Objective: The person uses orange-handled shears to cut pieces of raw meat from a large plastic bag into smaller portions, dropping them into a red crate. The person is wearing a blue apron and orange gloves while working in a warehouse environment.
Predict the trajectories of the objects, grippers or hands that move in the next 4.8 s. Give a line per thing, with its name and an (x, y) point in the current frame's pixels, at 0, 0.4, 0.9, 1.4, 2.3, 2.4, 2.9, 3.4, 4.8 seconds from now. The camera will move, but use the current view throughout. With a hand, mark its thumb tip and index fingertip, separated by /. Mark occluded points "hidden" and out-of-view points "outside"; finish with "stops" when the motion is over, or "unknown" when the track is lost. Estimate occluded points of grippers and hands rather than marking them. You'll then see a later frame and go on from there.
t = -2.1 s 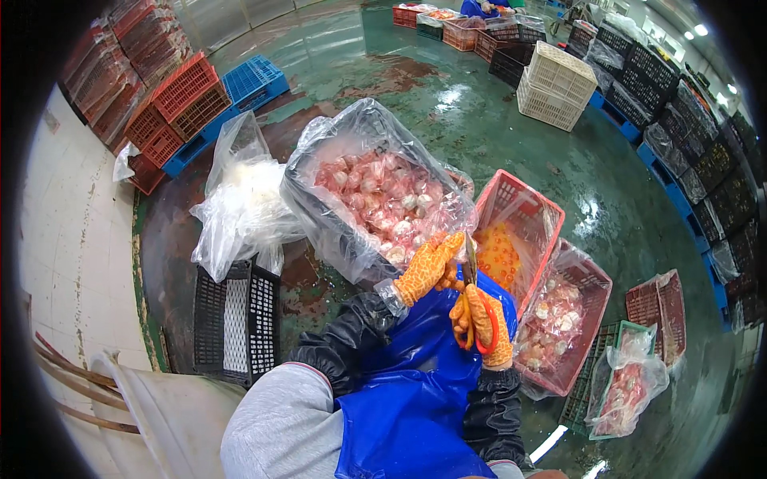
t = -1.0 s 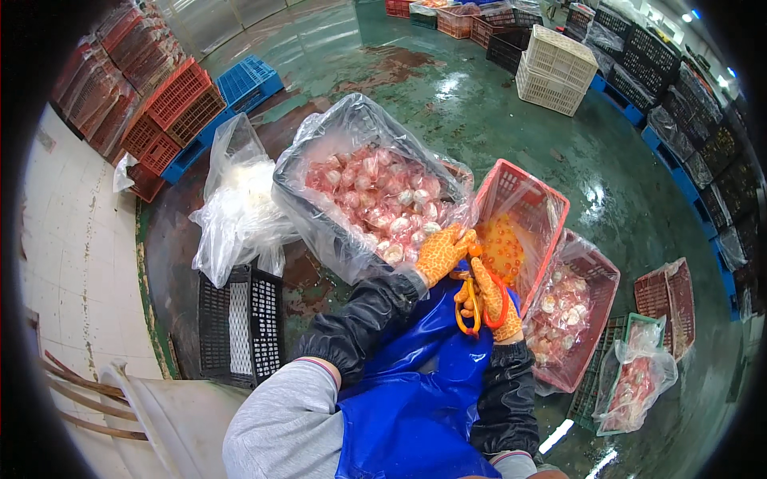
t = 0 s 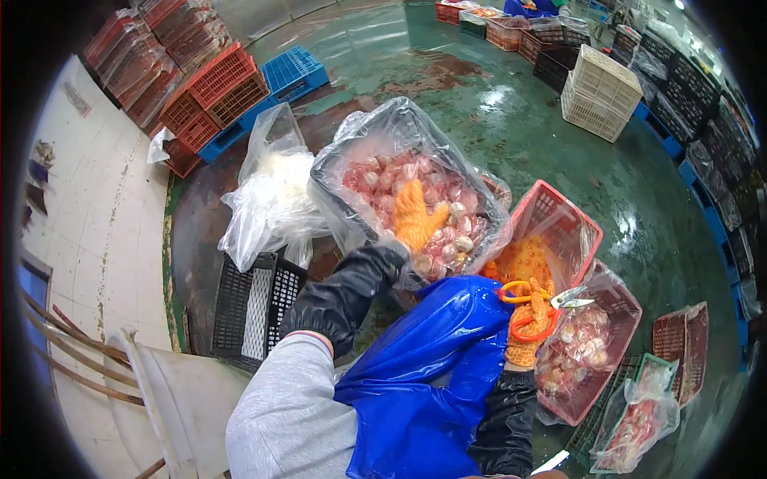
orange-handled shears: (542, 307) (543, 301) (498, 281) (532, 287) (484, 322) (486, 317) (494, 310) (504, 302) (550, 322)
small plastic-wrapped food piece: hidden hidden (482, 242) (495, 290) (471, 245) (478, 246) (487, 254) (498, 243) hidden
left hand: (448, 209)/(420, 183) (417, 172)/(409, 172) (451, 236)/(461, 232) (481, 263)/(497, 267) (467, 241)/(473, 267) (473, 249)/(477, 265) (479, 251)/(482, 276) (502, 249)/(497, 257) (407, 187)/(403, 179)
right hand: (537, 298)/(541, 283) (537, 293)/(540, 277) (505, 282)/(524, 258) (520, 291)/(527, 274) (466, 321)/(481, 299) (467, 318)/(479, 298) (484, 313)/(484, 299) (522, 291)/(489, 294) (549, 314)/(552, 297)

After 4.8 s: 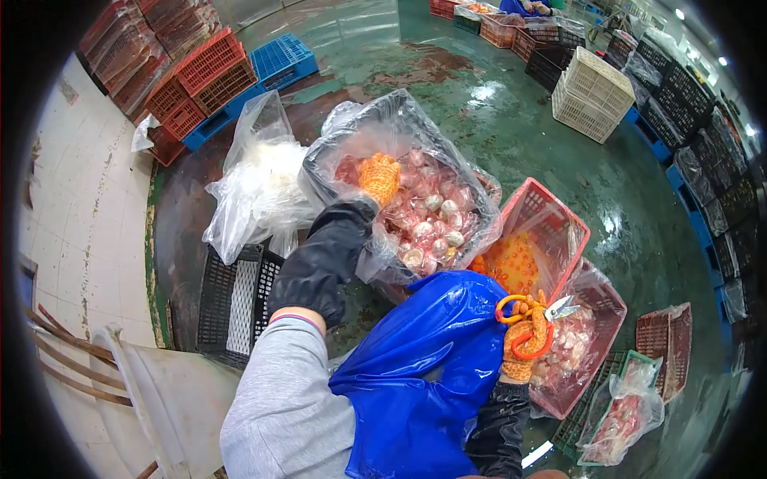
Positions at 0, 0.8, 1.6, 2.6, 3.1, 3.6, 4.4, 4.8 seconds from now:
orange-handled shears: (539, 319) (528, 302) (515, 302) (491, 313) (495, 295) (536, 324) (532, 317) (525, 306)
small plastic-wrapped food piece: hidden (473, 293) (476, 259) (484, 258) (491, 243) hidden hidden hidden
small plastic-wrapped food piece: hidden hidden hidden hidden hidden hidden (446, 228) (488, 296)
left hand: (397, 180)/(393, 172) (462, 276)/(470, 273) (472, 260)/(475, 270) (477, 258)/(483, 260) (498, 251)/(484, 248) (444, 230)/(431, 200) (423, 224)/(427, 214) (480, 255)/(496, 270)
right hand: (538, 311)/(541, 293) (503, 304)/(514, 285) (492, 303)/(511, 287) (498, 312)/(473, 309) (509, 281)/(483, 291) (533, 319)/(535, 300) (527, 311)/(527, 292) (508, 302)/(504, 299)

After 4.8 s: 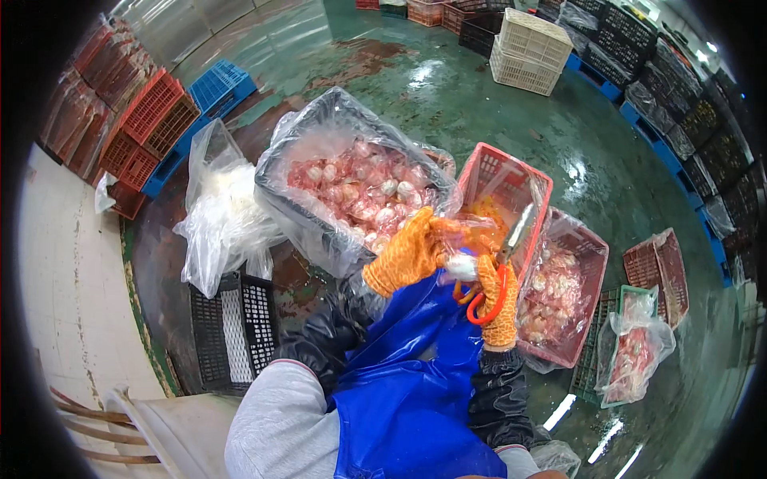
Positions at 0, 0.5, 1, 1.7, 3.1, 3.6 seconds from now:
orange-handled shears: (500, 265) (490, 265) (461, 291) (463, 288) (468, 265) (520, 284)
small plastic-wrapped food piece: (460, 263) (457, 258) (438, 224) (449, 232) (448, 219) hidden
left hand: (442, 226)/(462, 236) (465, 265)/(467, 269) (423, 220)/(441, 236) (445, 231)/(450, 234) (458, 219)/(452, 220) (416, 199)/(394, 173)
right hand: (481, 265)/(477, 263) (472, 274)/(482, 260) (441, 295)/(462, 268) (445, 292)/(453, 275) (476, 246)/(455, 261) (519, 277)/(515, 261)

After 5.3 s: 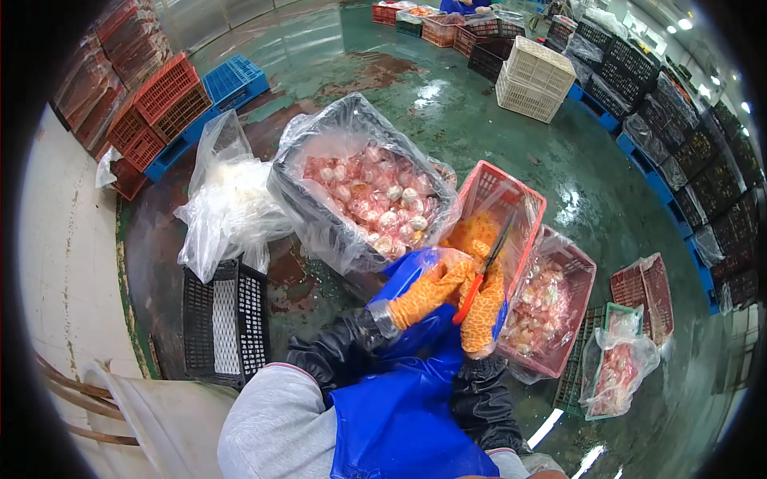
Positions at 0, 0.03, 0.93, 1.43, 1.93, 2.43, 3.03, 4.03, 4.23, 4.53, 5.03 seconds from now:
orange-handled shears: (482, 271) (481, 271) (461, 295) (468, 287) (466, 268) (512, 287) (512, 298) (509, 267) (503, 274) (500, 270) (466, 284)
small plastic-wrapped food piece: (453, 262) (452, 263) (446, 239) (448, 244) (449, 222) hidden hidden hidden hidden hidden hidden
small plastic-wrapped food piece: hidden hidden hidden hidden hidden hidden hidden (479, 257) (471, 258) (464, 257) (456, 234)
left hand: (464, 270)/(470, 267) (462, 269)/(469, 268) (444, 235)/(455, 237) (446, 229)/(450, 251) (454, 219)/(454, 222) (454, 230)/(448, 229) (433, 203)/(409, 178) (469, 242)/(484, 232) (483, 264)/(485, 262) (473, 256)/(476, 269) (452, 227)/(452, 226)
right hand: (469, 273)/(479, 255) (469, 272)/(478, 255) (444, 298)/(455, 280) (466, 286)/(451, 285) (481, 253)/(449, 261) (512, 279)/(502, 264) (508, 289)/(504, 275) (490, 269)/(502, 252) (486, 275)/(495, 261) (482, 271)/(492, 256) (447, 286)/(459, 267)

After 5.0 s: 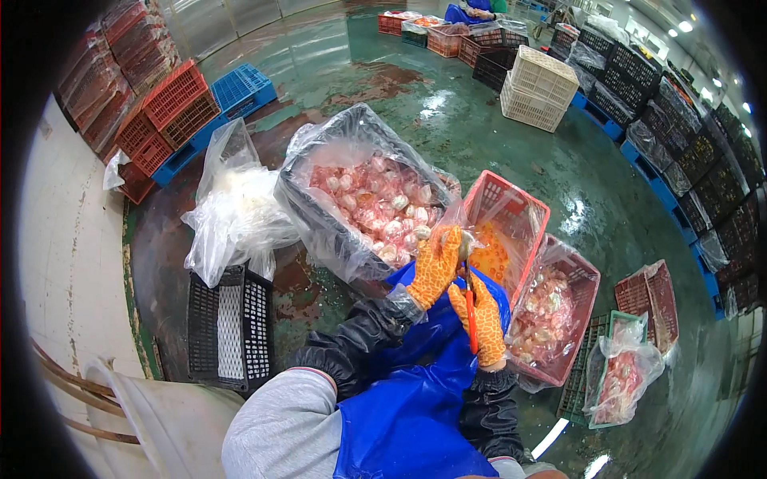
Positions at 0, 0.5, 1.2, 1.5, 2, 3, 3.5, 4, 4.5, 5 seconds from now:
orange-handled shears: (469, 292) (472, 287) (470, 275) (470, 270) (474, 271) (520, 309) (518, 302) (496, 276) (499, 269) (493, 274)
small plastic-wrapped food piece: (459, 243) (461, 242) (460, 228) (461, 226) (467, 224) hidden hidden hidden hidden hidden
small plastic-wrapped food piece: hidden hidden hidden hidden hidden hidden hidden (425, 222) (469, 263) (460, 253)
left hand: (455, 236)/(455, 235) (459, 244)/(457, 238) (452, 222)/(459, 237) (457, 221)/(461, 238) (472, 227)/(470, 236) (385, 212)/(374, 204) (381, 199)/(375, 199) (405, 220)/(411, 211) (451, 262)/(457, 252) (463, 251)/(466, 254)
right hand: (449, 294)/(462, 275) (462, 285)/(457, 286) (477, 260)/(456, 272) (476, 259)/(455, 275) (489, 260)/(465, 265) (511, 299)/(519, 291) (509, 295)/(506, 289) (484, 272)/(501, 249) (484, 272)/(490, 256) (480, 276)/(488, 260)

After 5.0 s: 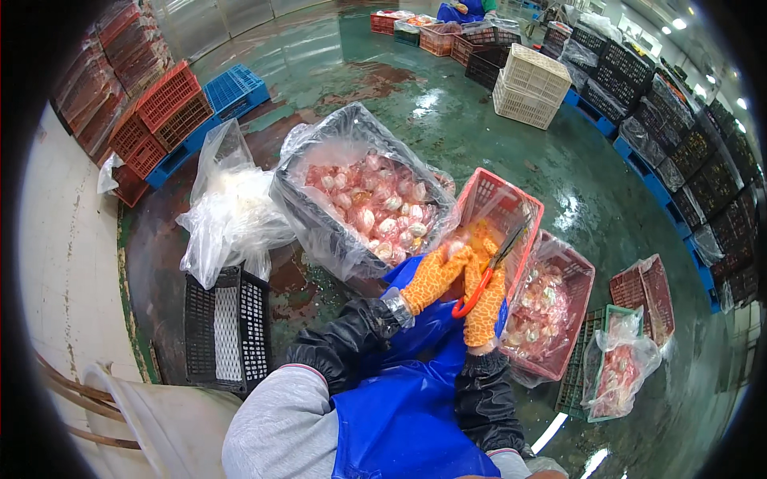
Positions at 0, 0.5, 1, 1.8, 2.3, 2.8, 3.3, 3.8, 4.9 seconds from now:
orange-handled shears: (490, 269) (463, 288) (462, 291) (467, 268) (516, 294) (505, 284) (484, 270) (500, 277) (463, 286)
small plastic-wrapped food piece: (457, 249) (445, 233) (450, 238) (449, 225) hidden hidden hidden hidden hidden
small plastic-wrapped food piece: hidden hidden hidden hidden hidden (425, 221) (450, 289) (456, 270) (452, 237)
left hand: (460, 248)/(463, 250) (441, 226)/(451, 240) (444, 239)/(449, 240) (459, 228)/(456, 231) (404, 211)/(379, 185) (400, 210)/(405, 212) (431, 280)/(441, 270) (469, 272)/(472, 278) (447, 230)/(454, 242)
right hand: (477, 272)/(484, 256) (444, 286)/(459, 266) (444, 290)/(452, 277) (481, 251)/(450, 265) (508, 288)/(511, 273) (488, 281)/(496, 261) (470, 275)/(472, 260) (485, 268)/(494, 258) (451, 283)/(450, 277)

